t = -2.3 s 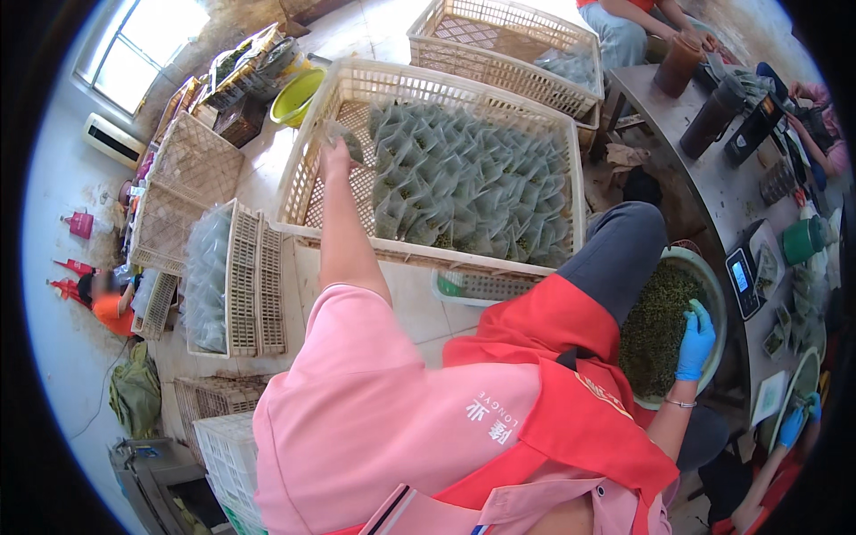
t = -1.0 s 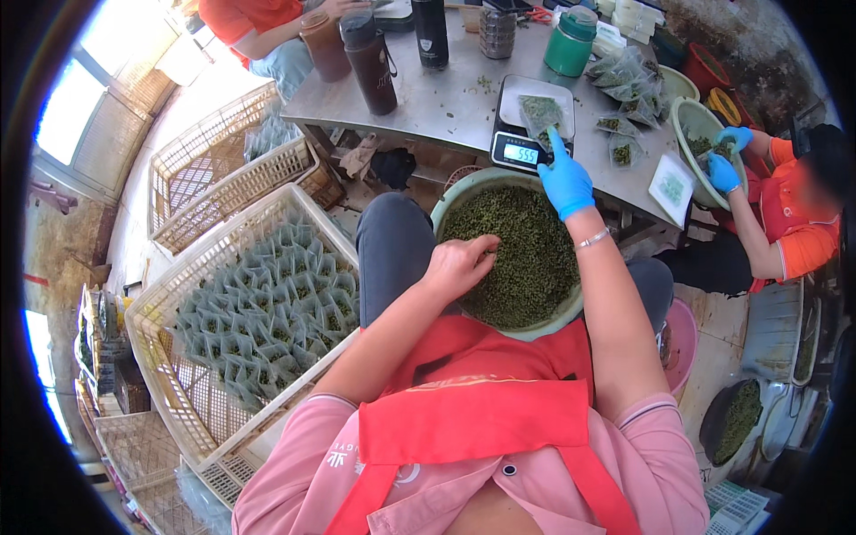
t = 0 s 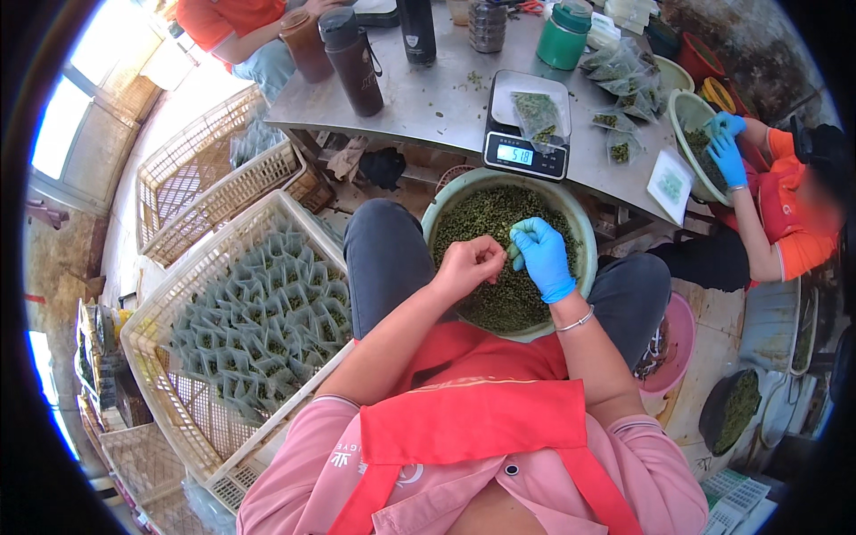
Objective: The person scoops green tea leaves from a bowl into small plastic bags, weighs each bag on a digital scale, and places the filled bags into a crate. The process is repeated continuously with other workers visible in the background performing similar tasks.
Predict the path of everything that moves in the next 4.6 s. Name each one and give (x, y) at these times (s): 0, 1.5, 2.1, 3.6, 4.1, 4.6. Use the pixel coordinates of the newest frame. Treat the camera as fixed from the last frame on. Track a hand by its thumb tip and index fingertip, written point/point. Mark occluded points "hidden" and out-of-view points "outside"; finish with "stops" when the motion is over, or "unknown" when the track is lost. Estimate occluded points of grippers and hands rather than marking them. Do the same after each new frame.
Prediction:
small plastic bag of tea leaves: (536, 115) (536, 115) (501, 111) (444, 151) (177, 394) (206, 366)
small plastic bag of tea leaves: (611, 122) (611, 122) (611, 122) (552, 105) (533, 121) (533, 121)
left hand: (503, 257)/(500, 262) (454, 173)/(447, 145) (465, 155)/(453, 133) (435, 153)/(425, 144) (186, 392)/(181, 393) (216, 369)/(207, 378)
right hand: (514, 234)/(513, 234) (556, 209)/(557, 187) (507, 139)/(504, 131) (572, 128)/(564, 104) (530, 197)/(520, 183) (517, 247)/(512, 226)

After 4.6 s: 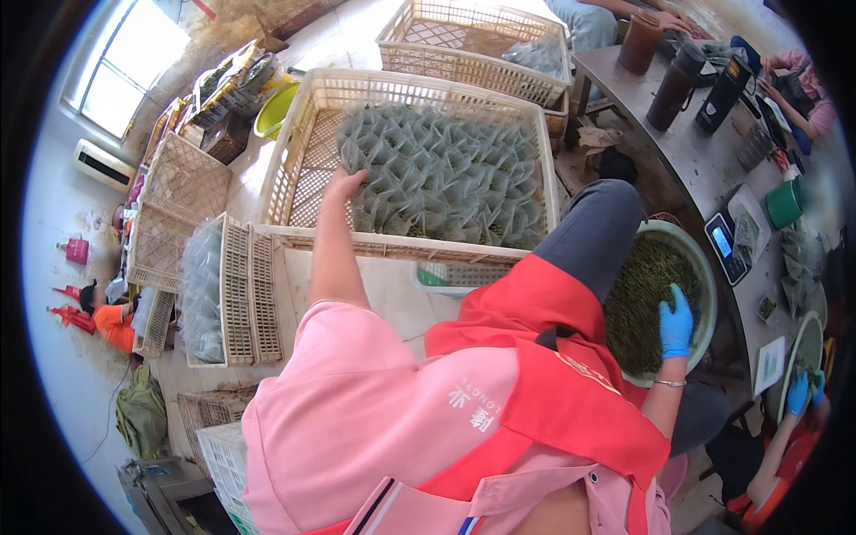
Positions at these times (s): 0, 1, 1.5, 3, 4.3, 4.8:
left hand: (361, 169)/(338, 171) (655, 294)/(658, 288) (655, 287)/(658, 284) (681, 211)/(680, 207) (678, 267)/(674, 272) (669, 283)/(668, 286)
right hand: (664, 302)/(672, 285) (676, 305)/(672, 301) (669, 310)/(664, 310) (710, 273)/(717, 263) (683, 308)/(685, 303) (675, 296)/(677, 290)

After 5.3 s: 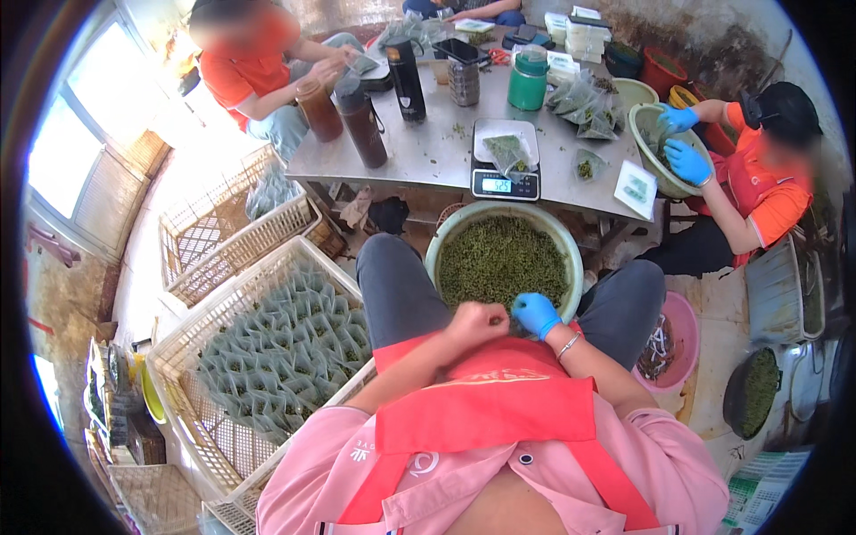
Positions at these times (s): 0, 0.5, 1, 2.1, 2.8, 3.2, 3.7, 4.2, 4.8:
small plastic bag of tea leaves: (507, 154) (507, 154) (507, 154) (507, 154) (507, 154) (507, 154) (507, 148) (446, 174) (466, 173)
left hand: (503, 323)/(502, 319) (468, 302)/(472, 296) (476, 279)/(481, 273) (555, 419)/(742, 419) (479, 310)/(524, 179) (401, 352)/(402, 192) (438, 183)/(436, 174) (445, 201)/(438, 185) (450, 203)/(456, 176)
right hand: (512, 307)/(512, 309) (500, 276)/(491, 271) (497, 300)/(491, 298) (530, 289)/(522, 286) (526, 307)/(519, 307) (531, 271)/(528, 255) (502, 192)/(503, 168) (450, 194)/(452, 191) (465, 208)/(458, 201)

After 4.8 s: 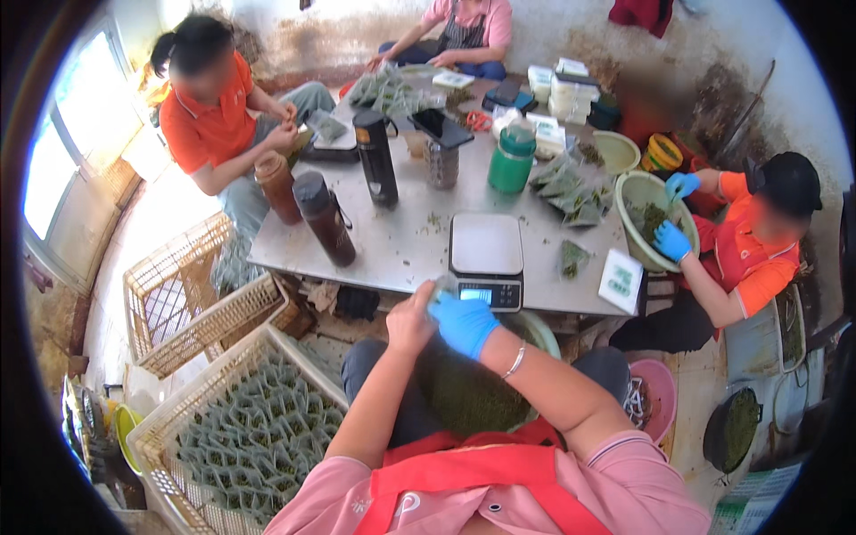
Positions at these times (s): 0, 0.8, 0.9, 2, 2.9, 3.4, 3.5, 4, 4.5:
small plastic bag of tea leaves: (445, 288) (414, 317) (396, 325) hidden hidden hidden hidden hidden hidden
small plastic bag of tea leaves: (572, 258) (577, 254) (569, 250) (483, 244) (479, 253) stops
left hand: (427, 311)/(433, 283) (401, 305)/(396, 302) (392, 307)/(389, 305) (237, 500)/(212, 497) (456, 393)/(453, 379) (476, 371)/(469, 342) (483, 371)/(479, 347) (465, 392)/(460, 371) (459, 389)/(455, 370)
right hand: (443, 318)/(435, 310) (573, 253)/(568, 238) (573, 247)/(568, 235) (489, 383)/(489, 367) (488, 291)/(484, 265) (488, 349)/(487, 346) (484, 361)/(482, 357) (493, 327)/(494, 295) (502, 305)/(500, 294)

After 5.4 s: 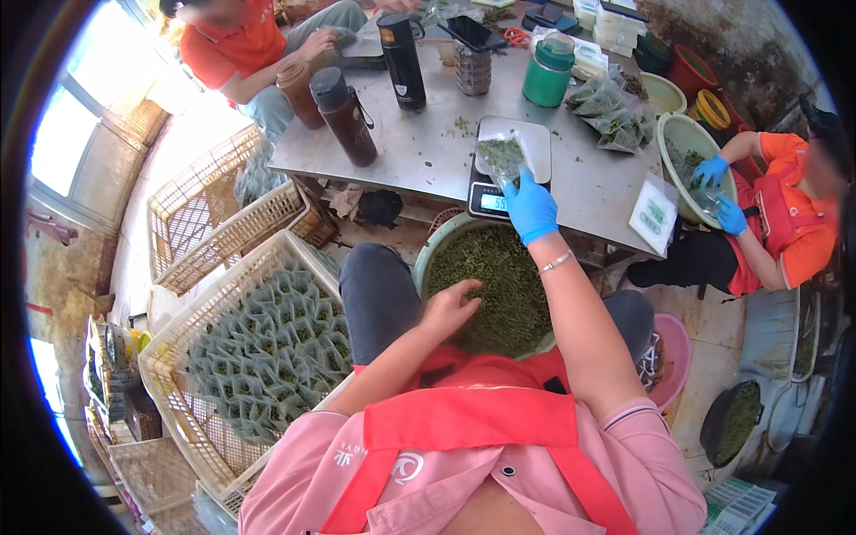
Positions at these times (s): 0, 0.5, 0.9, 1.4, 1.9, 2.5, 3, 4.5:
small clump of green tea leaves: hidden hidden (522, 192) (519, 198) (509, 258) (518, 226) hidden hidden
left hand: (477, 303)/(476, 286) (498, 233)/(507, 193) (503, 212)/(507, 165) (500, 246)/(500, 203) (498, 267)/(498, 256) (487, 271)/(488, 264) (478, 273)/(479, 272) (446, 261)/(450, 259)
right hand: (509, 180)/(518, 170) (515, 186)/(518, 187) (523, 209)/(523, 212) (524, 228)/(521, 219) (518, 260)/(514, 243) (535, 232)/(532, 223) (514, 195)/(513, 170) (513, 188)/(516, 178)

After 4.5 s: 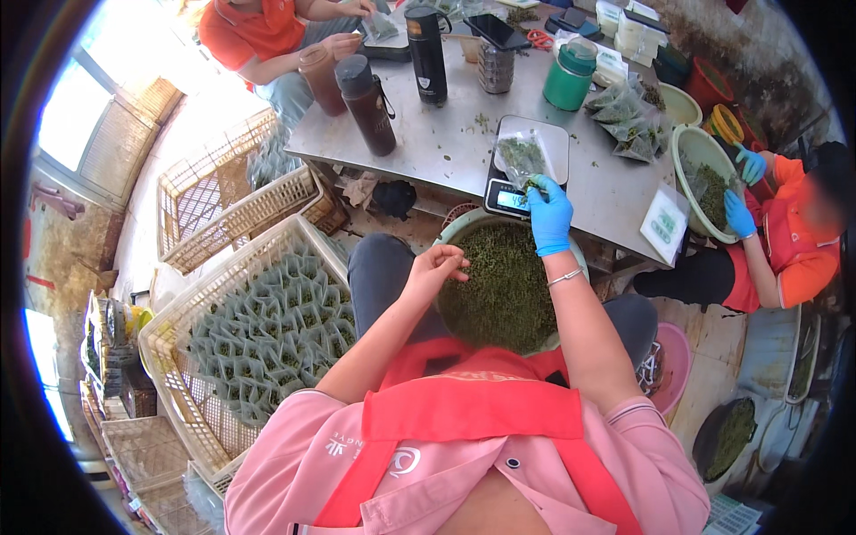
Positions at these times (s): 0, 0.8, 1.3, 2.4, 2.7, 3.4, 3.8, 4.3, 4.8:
left hand: (459, 255)/(462, 253) (454, 258)/(457, 256) (466, 266)/(469, 263) (466, 308)/(468, 301) (481, 303)/(484, 289) (494, 269)/(496, 259) (503, 270)/(502, 254) (493, 279)/(495, 274) (489, 279)/(490, 274)
right hand: (528, 187)/(532, 178) (551, 194)/(561, 181) (522, 240)/(527, 238) (512, 281)/(514, 269) (518, 275)/(516, 271) (528, 266)/(525, 252) (521, 263)/(517, 257) (551, 219)/(546, 204) (529, 243)/(528, 223)

